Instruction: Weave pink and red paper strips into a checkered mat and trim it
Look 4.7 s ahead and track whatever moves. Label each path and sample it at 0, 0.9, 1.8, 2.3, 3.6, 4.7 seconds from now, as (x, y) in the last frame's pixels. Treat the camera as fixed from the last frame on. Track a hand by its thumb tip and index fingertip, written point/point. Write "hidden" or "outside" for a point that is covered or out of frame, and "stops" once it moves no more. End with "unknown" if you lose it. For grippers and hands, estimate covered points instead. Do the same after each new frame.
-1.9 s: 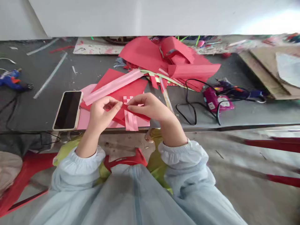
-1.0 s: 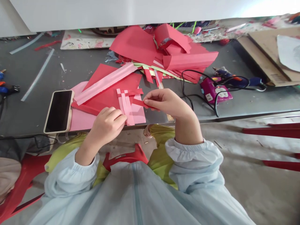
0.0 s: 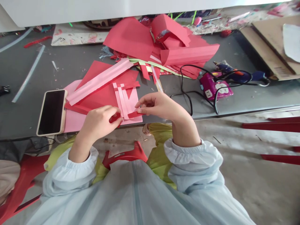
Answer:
folded red paper strip: (135, 114) (127, 113) (129, 118) (130, 118) (129, 119) (125, 114)
left hand: (120, 118)/(118, 115) (119, 115)/(115, 118) (118, 113)/(117, 113) (120, 112)/(117, 116) (122, 112)/(123, 107) (119, 114)/(123, 109)
right hand: (136, 112)/(137, 111) (130, 111)/(128, 112) (130, 116)/(132, 115) (131, 116)/(132, 116) (131, 116)/(132, 116) (127, 114)/(126, 112)

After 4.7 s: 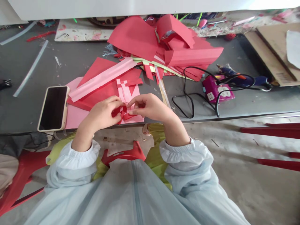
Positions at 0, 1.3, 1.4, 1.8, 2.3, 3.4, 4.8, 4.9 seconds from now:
folded red paper strip: (127, 113) (123, 109) (123, 109) (124, 109) (129, 106) (130, 103) (130, 106) (129, 101)
left hand: (121, 113)/(124, 108) (123, 115)/(124, 106) (124, 115)/(124, 106) (122, 111)/(124, 108) (123, 111)/(125, 108) (126, 106)/(126, 101) (122, 105)/(124, 103) (122, 105)/(123, 103)
right hand: (129, 113)/(128, 111) (127, 107)/(129, 106) (127, 106)/(129, 105) (129, 104)/(130, 104) (135, 104)/(134, 102) (132, 102)/(134, 100) (138, 109)/(136, 109) (139, 108)/(137, 108)

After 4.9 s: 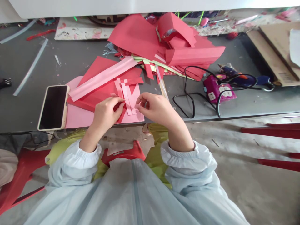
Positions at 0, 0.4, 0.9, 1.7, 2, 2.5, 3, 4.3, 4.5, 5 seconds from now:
folded red paper strip: (129, 101) (130, 99) (130, 107) (134, 103) (134, 103) (134, 104) (132, 106) (131, 108) (131, 106) (132, 105)
left hand: (122, 104)/(124, 102) (122, 104)/(123, 102) (122, 104)/(124, 101) (127, 111)/(126, 108) (126, 111)/(126, 107) (121, 109)/(126, 105) stops
right hand: (139, 107)/(138, 107) (128, 113)/(133, 108) (137, 106)/(136, 110) (143, 97)/(137, 97) (140, 95)/(136, 96) (138, 95)/(136, 92) (128, 104)/(130, 97) (131, 107)/(131, 107) (129, 105)/(132, 105) (130, 101)/(133, 103)

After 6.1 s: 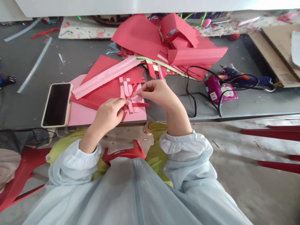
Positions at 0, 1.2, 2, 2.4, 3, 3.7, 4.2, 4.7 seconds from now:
left hand: (119, 109)/(127, 105) (113, 111)/(125, 99) (114, 108)/(126, 108) (132, 116)/(132, 111) (131, 116)/(130, 116) (129, 114)/(129, 107) (125, 109)/(127, 100) (125, 112)/(127, 109)
right hand: (138, 95)/(141, 97) (139, 92)/(141, 93) (139, 93)/(141, 94) (138, 94)/(140, 94) (138, 93)/(139, 93) (137, 92)/(141, 93) (139, 97)/(140, 97) (138, 107)/(135, 106)

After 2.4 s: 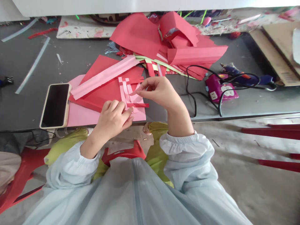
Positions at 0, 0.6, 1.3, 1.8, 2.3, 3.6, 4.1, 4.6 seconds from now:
left hand: (131, 116)/(131, 111) (130, 116)/(130, 117) (129, 115)/(129, 107) (124, 109)/(126, 100) (124, 112)/(127, 109) (122, 115)/(125, 112) (124, 114)/(124, 113) (124, 113)/(126, 110)
right hand: (137, 94)/(140, 94) (137, 93)/(139, 93) (136, 92)/(140, 93) (138, 97)/(139, 97) (137, 107)/(135, 106) (139, 99)/(139, 98) (138, 99)/(139, 98) (138, 97)/(138, 96)

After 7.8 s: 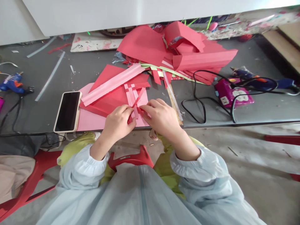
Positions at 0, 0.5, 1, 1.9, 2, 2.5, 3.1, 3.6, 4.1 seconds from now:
folded red paper strip: (137, 107) (135, 105) (135, 105) (134, 99) (134, 99) stops
left hand: (132, 117)/(133, 111) (130, 118)/(133, 110) (134, 111)/(131, 113) (132, 108)/(131, 112) stops
right hand: (144, 111)/(143, 112) (136, 111)/(143, 112) (135, 109)/(139, 112) (140, 101)/(138, 103) (140, 103)/(138, 103) (139, 106)/(139, 107) (139, 108)/(137, 109) (140, 120)/(138, 112) (138, 117)/(142, 115)

